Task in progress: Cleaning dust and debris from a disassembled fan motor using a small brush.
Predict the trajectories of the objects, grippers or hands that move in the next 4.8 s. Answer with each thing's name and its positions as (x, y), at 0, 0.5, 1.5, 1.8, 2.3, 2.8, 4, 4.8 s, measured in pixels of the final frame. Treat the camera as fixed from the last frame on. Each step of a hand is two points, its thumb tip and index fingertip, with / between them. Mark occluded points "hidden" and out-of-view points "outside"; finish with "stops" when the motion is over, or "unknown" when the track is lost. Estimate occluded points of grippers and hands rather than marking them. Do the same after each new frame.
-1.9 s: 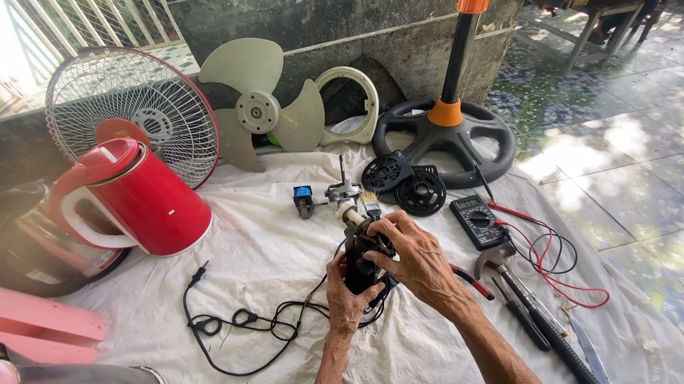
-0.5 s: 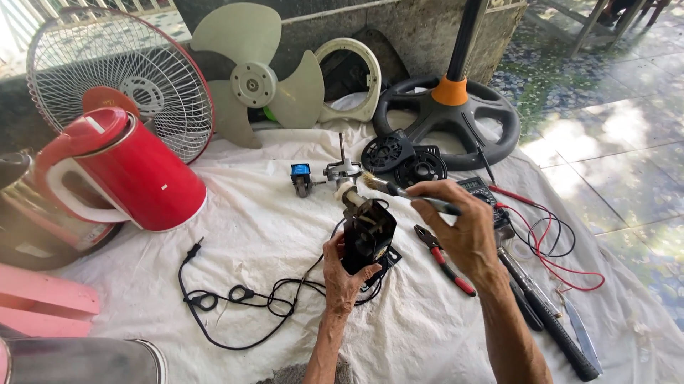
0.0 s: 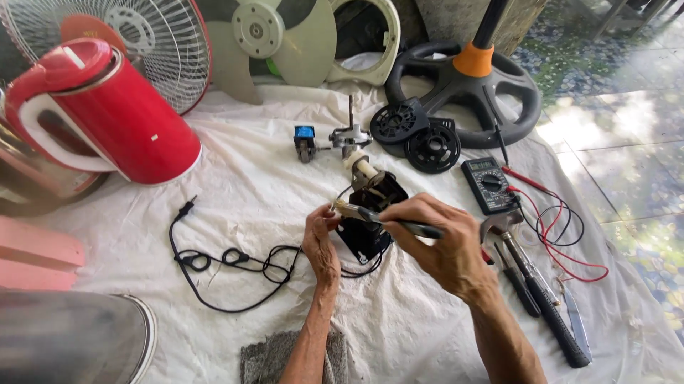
small black-handled paintbrush: (385, 220) (336, 233) (360, 268) (360, 268) (365, 270) (376, 270) (455, 226) (499, 228)
left hand: (316, 220)/(332, 207) (299, 219)/(314, 210) (308, 216)/(319, 211) (310, 215)/(320, 210) (312, 215)/(321, 210) (343, 215)/(337, 205) (376, 234)/(349, 202) (365, 234)/(350, 205)
right hand: (386, 221)/(382, 218) (336, 251)/(329, 246) (360, 283)/(356, 277) (359, 279)/(356, 274) (366, 278)/(361, 276) (381, 280)/(375, 279) (451, 224)/(441, 224) (492, 223)/(471, 225)

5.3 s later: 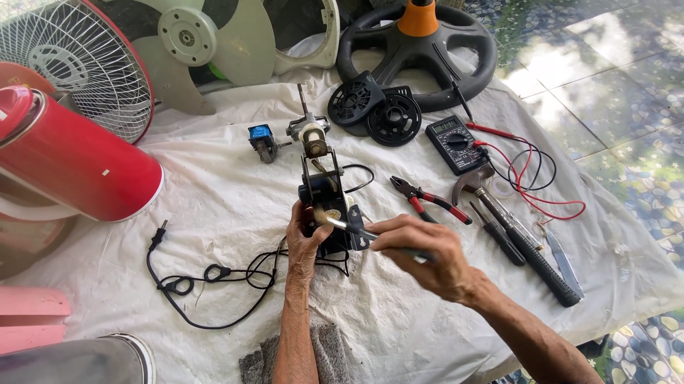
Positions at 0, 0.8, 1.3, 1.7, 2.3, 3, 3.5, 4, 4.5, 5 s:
black fan motor housing with white neck: (325, 202) (328, 201) (327, 203) (326, 204) (328, 204) (320, 188) (322, 193) stops
small black-handled paintbrush: (370, 236) (390, 187) (388, 193) (388, 200) (388, 239) stops
right hand: (378, 246)/(369, 245) (409, 177)/(399, 180) (389, 199)/(382, 198) (399, 222)/(382, 218) (363, 253)/(361, 201) (309, 213)/(338, 167) (387, 185)/(390, 174) (374, 233)/(379, 216) (376, 233)/(380, 220) (385, 223)/(386, 216)

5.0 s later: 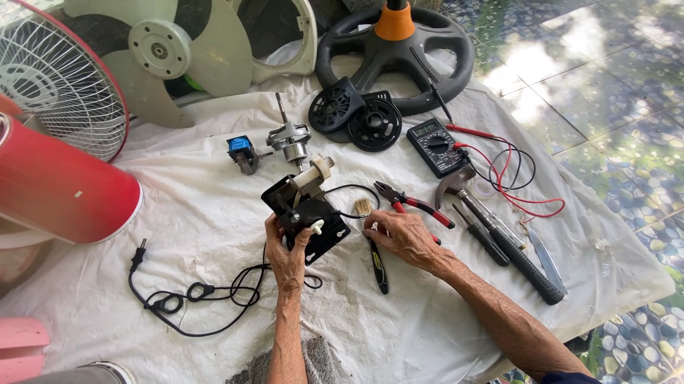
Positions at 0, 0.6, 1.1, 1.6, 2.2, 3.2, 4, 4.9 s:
small black-handled paintbrush: (374, 246) (374, 246) (374, 246) (374, 246) (384, 235) (405, 242) stops
left hand: (310, 226)/(288, 210) (308, 226)/(286, 213) (305, 227)/(284, 217) (284, 238)/(282, 212) (242, 232)/(258, 219) (293, 235)/(272, 208) (302, 224)/(282, 207) (311, 224)/(270, 212)
right hand: (371, 230)/(371, 223) (414, 186)/(413, 184) (514, 161)/(517, 160) (390, 260)/(389, 254) (398, 272)/(393, 261) (324, 284)/(323, 278) stops

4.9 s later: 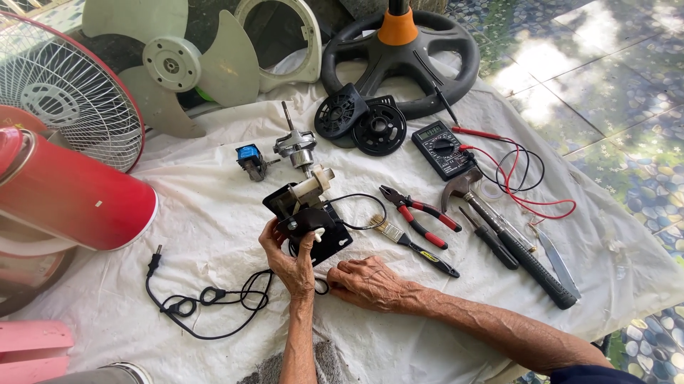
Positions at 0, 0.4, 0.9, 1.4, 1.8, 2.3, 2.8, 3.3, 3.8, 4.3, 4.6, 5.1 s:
black fan motor housing with white neck: (306, 217) (306, 217) (304, 217) (272, 228) (256, 232) (252, 230) (263, 229) (257, 245) (233, 263) (245, 242) (276, 230) (302, 225)
black power cord with plug: (223, 298) (223, 298) (223, 298) (223, 298) (223, 298) (223, 298) (223, 298) (223, 298) (267, 311) (234, 307) stops
left hand: (317, 230)/(277, 219) (324, 232)/(275, 220) (336, 211)/(269, 214) (286, 225)/(237, 222) (261, 233)/(211, 232) (258, 232)/(210, 233) (282, 233)/(232, 228) (264, 250)/(217, 228) (227, 284)/(220, 231) (253, 252)/(212, 226) (290, 243)/(241, 219) (328, 236)/(276, 208)
right hand: (329, 290)/(335, 284) (329, 287)/(335, 282) (339, 278)/(342, 282) (336, 284)/(341, 283) (336, 285)/(338, 284) (335, 286)/(336, 283) (335, 280)/(335, 274) (338, 276)/(331, 257) (335, 265)/(332, 258) (333, 331)/(333, 327) (337, 377)/(333, 362) (333, 374)/(328, 361)

